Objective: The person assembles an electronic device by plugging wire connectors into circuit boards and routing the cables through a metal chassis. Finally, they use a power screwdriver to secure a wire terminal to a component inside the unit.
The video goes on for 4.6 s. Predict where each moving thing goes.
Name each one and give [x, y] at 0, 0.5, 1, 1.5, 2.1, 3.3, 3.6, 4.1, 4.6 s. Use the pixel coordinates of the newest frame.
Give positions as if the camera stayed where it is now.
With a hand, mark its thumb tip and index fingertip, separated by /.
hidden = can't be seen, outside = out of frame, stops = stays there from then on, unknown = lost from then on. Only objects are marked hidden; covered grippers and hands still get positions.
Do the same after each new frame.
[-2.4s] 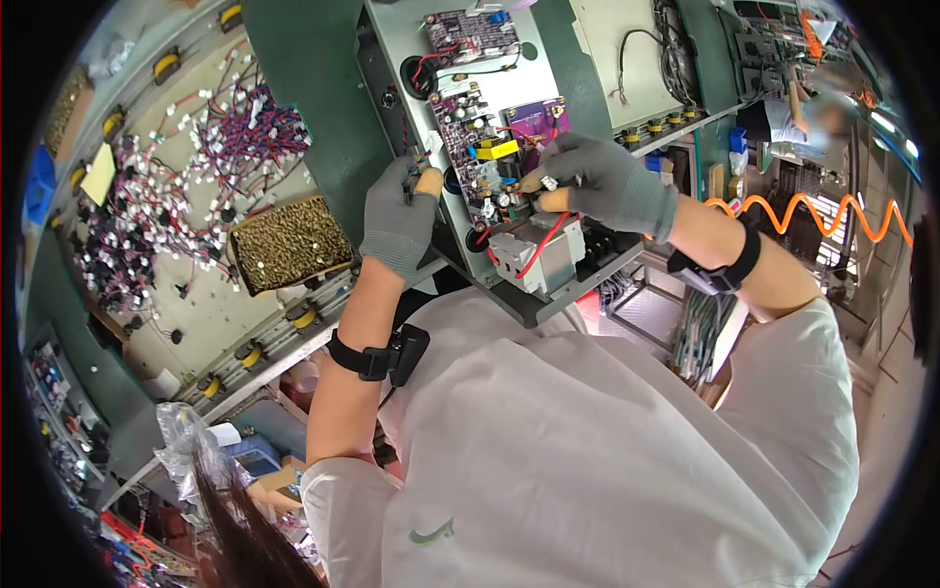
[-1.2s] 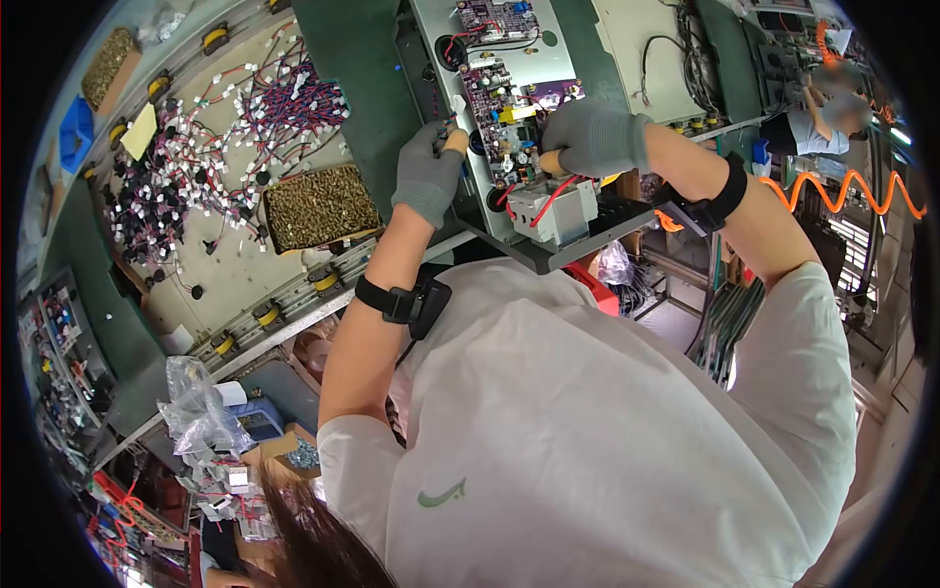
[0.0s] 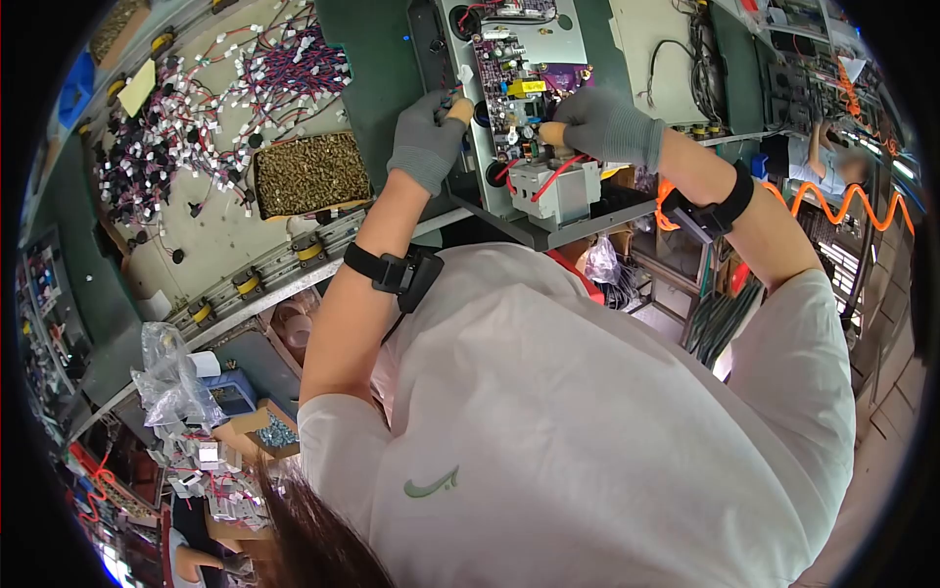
white sleeved cable with connector: [538, 135] [540, 136] [537, 137] [532, 138] hidden [612, 135] stops
left hand: [467, 108]/[462, 102] [467, 109]/[457, 99] [470, 107]/[460, 101] [468, 110]/[459, 104] [559, 164]/[550, 138] [429, 167]/[420, 145] [399, 160]/[391, 144] [378, 168]/[374, 153] [373, 167]/[368, 151]
right hand: [542, 135]/[567, 146] [546, 138]/[557, 140] [561, 129]/[566, 126] [563, 131]/[557, 127] [604, 157]/[577, 129] [527, 23]/[518, 21] [523, 24]/[509, 20] [510, 21]/[516, 19] [507, 23]/[513, 11]

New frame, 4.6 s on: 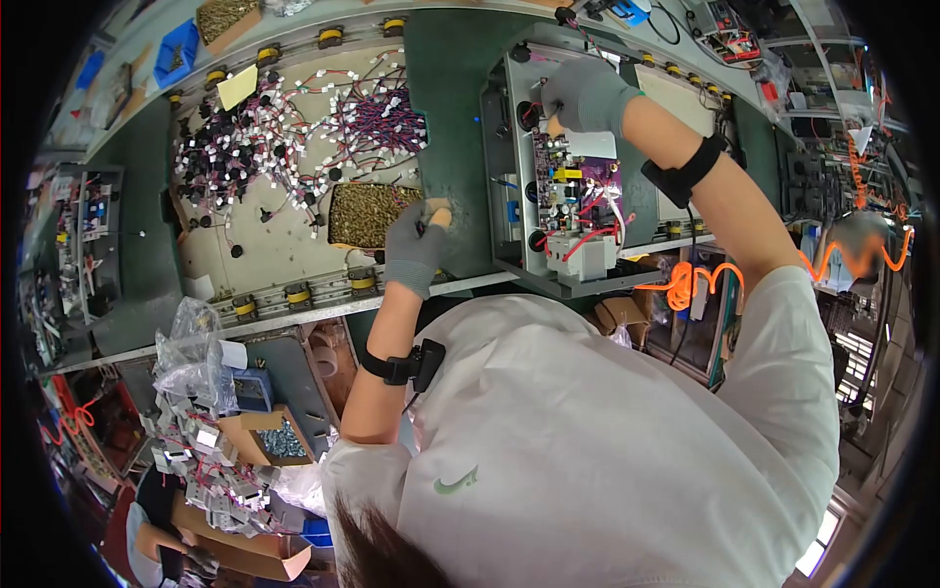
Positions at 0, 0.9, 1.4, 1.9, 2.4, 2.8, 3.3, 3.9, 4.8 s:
thin black wire with white connector: [543, 115] [563, 115] [566, 116] [570, 116] [585, 121] [588, 124] [589, 125] [570, 124] hidden
left hand: [445, 217]/[441, 204] [421, 228]/[415, 220] [425, 231]/[423, 230] [421, 235]/[418, 229] [433, 230]/[428, 224] [447, 226]/[440, 219] [449, 229]/[444, 222] [460, 219]/[457, 208] [556, 300]/[558, 281]
right hand: [559, 121]/[565, 112] [603, 117]/[589, 109] [588, 107]/[579, 102] [599, 111]/[584, 105] [616, 114]/[602, 103] [611, 116]/[603, 107] [603, 119]/[600, 107] [606, 129]/[599, 120] [606, 115]/[538, 135]

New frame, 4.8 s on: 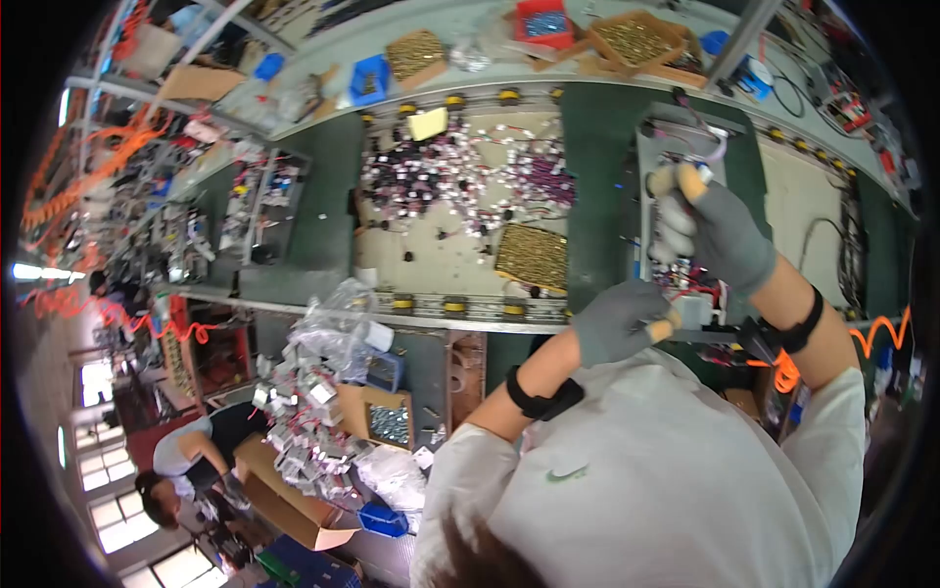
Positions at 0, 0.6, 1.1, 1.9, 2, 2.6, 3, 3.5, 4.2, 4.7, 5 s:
twisted red and blue wire with white connector: hidden hidden hidden hidden hidden hidden hidden [664, 179] [666, 176] [666, 177] [693, 184]
left hand: [664, 329]/[669, 315] [663, 270]/[656, 255] [660, 286]/[645, 264] [668, 309]/[642, 271] [667, 310]/[642, 270] [667, 311]/[643, 271] [664, 311]/[644, 273] [661, 315]/[644, 280] [655, 297]/[636, 264] [656, 203]/[644, 183] [678, 195]/[668, 187]
right hand: [695, 176]/[654, 191] [690, 270]/[688, 253] [704, 217]/[701, 208] [684, 194]/[684, 187] [685, 188]/[685, 181] [686, 190]/[684, 170] [683, 190]/[679, 173] [684, 169]/[683, 164] [685, 186]/[688, 178] [681, 183]/[682, 169] [719, 188]/[721, 181]

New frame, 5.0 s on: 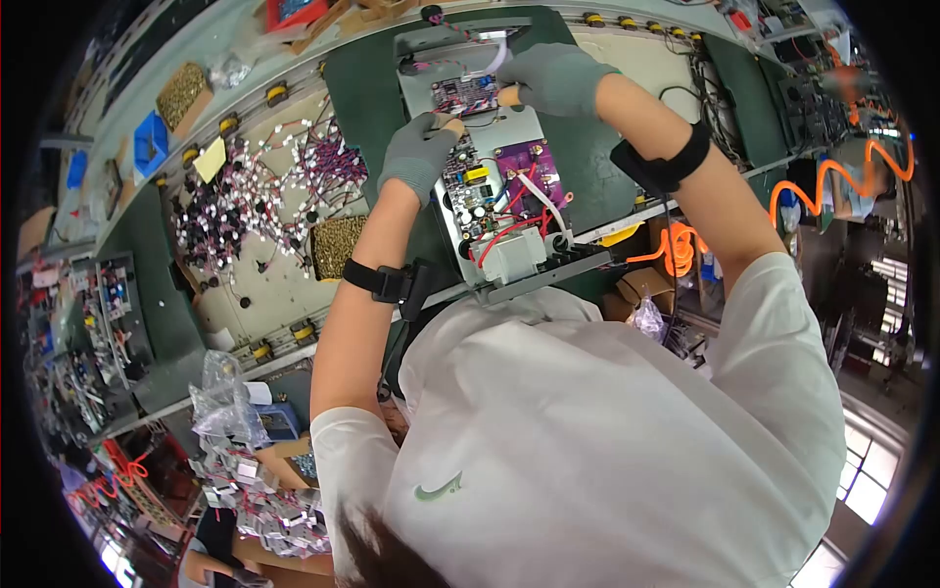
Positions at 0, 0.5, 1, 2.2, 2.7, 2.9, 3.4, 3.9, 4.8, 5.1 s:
twisted red and blue wire with white connector: [474, 106] [514, 113] [517, 132] [505, 147] [508, 152] [514, 153] [499, 154] [475, 149] [422, 166] [404, 179]
left hand: [459, 126]/[450, 121] [460, 126]/[434, 132] [521, 169]/[524, 146] [543, 238]/[545, 206] [544, 235]/[564, 214] [541, 240]/[568, 227] [556, 259]/[567, 228] [540, 270]/[546, 235] [495, 289]/[492, 258] [489, 292]/[478, 262]
right hand: [507, 98]/[511, 89] [584, 128]/[575, 123] [579, 167]/[570, 161] [568, 200]/[553, 185] [567, 196]/[552, 184] [573, 201]/[565, 199] [560, 211]/[558, 203] [529, 194]/[527, 183] [492, 201]/[481, 194] [471, 221]/[460, 215]

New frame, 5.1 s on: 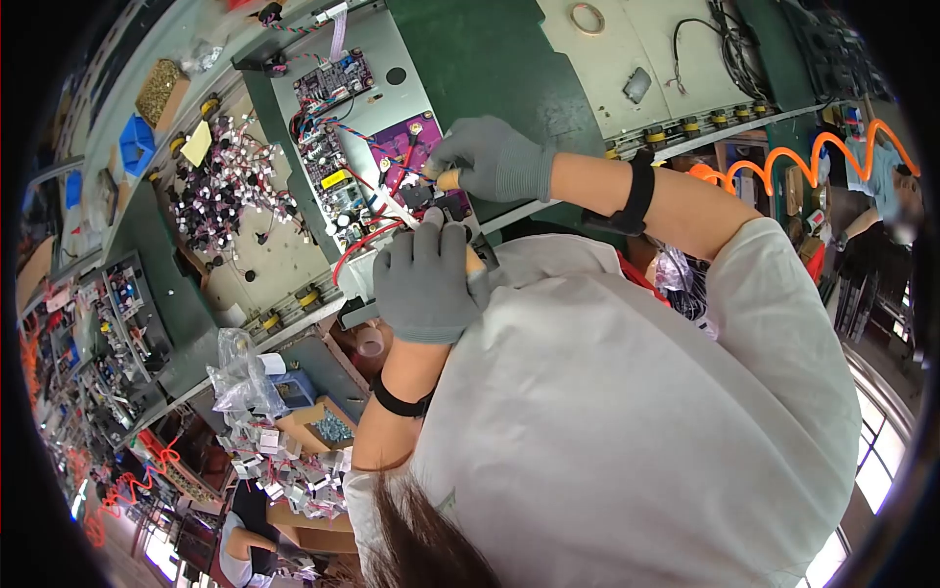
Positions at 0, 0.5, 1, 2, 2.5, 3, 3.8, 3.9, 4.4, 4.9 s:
metal chassis with circuit boards: [357, 159] [357, 159] [357, 159] [357, 159] [342, 168] [336, 166] [338, 164] [335, 163] [338, 163] [344, 164]
left hand: [469, 263]/[454, 229] [466, 267]/[453, 232] [468, 270]/[453, 235] [414, 192]/[420, 181] [435, 197]/[427, 185] [420, 202]/[419, 188] [415, 192]/[435, 186] [417, 190]/[432, 184] [420, 187]/[424, 179] [429, 195]/[429, 187]
right hand: [452, 178]/[439, 172] [442, 191]/[435, 181] [441, 188]/[431, 177] [469, 203]/[481, 182] [492, 279]/[482, 250] [481, 283]/[467, 252] [479, 282]/[470, 255] [478, 272]/[454, 254] [481, 282]/[473, 260] [484, 279]/[476, 260]

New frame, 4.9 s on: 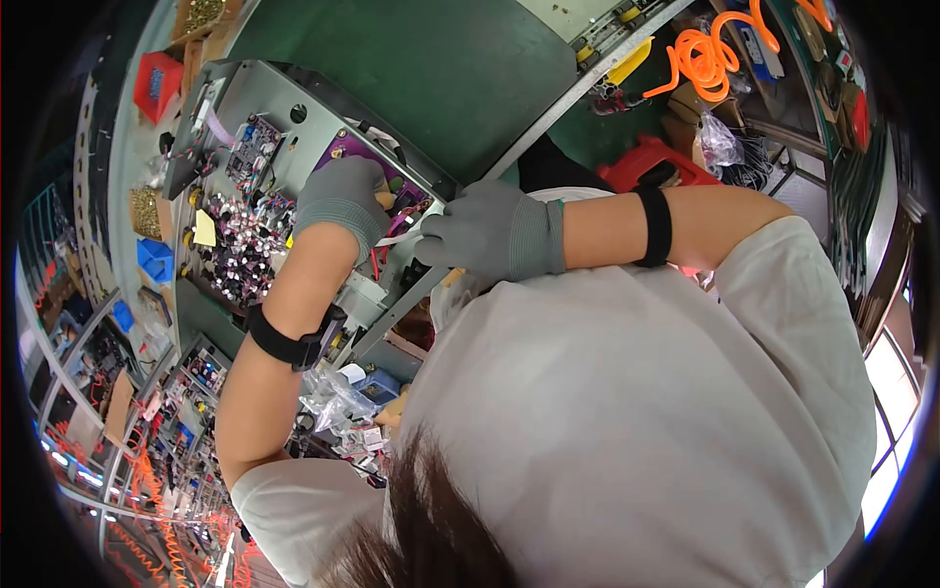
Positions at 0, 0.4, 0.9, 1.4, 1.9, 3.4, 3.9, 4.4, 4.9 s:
metal chassis with circuit boards: [308, 203] [312, 201] [303, 202] [305, 200] [301, 203] [338, 213] [353, 192] [354, 164] [339, 155]
twisted red and blue wire with white connector: hidden hidden [271, 190] [281, 191] [285, 182] [284, 215] [296, 189] stops
left hand: [378, 205]/[377, 195] [348, 208]/[350, 192] [354, 229]/[352, 211] [379, 216]/[374, 201] [386, 210]/[373, 204] [355, 240]/[356, 215] [264, 263]/[265, 242] [287, 210]/[302, 199] [272, 190]/[286, 188]
right hand: [463, 263]/[443, 250] [466, 258]/[444, 247] [467, 257]/[469, 244] [467, 251]/[471, 235] [464, 255]/[469, 239] [473, 252]/[459, 242] [491, 235]/[467, 234] [465, 244]/[464, 223] [402, 321]/[381, 314]

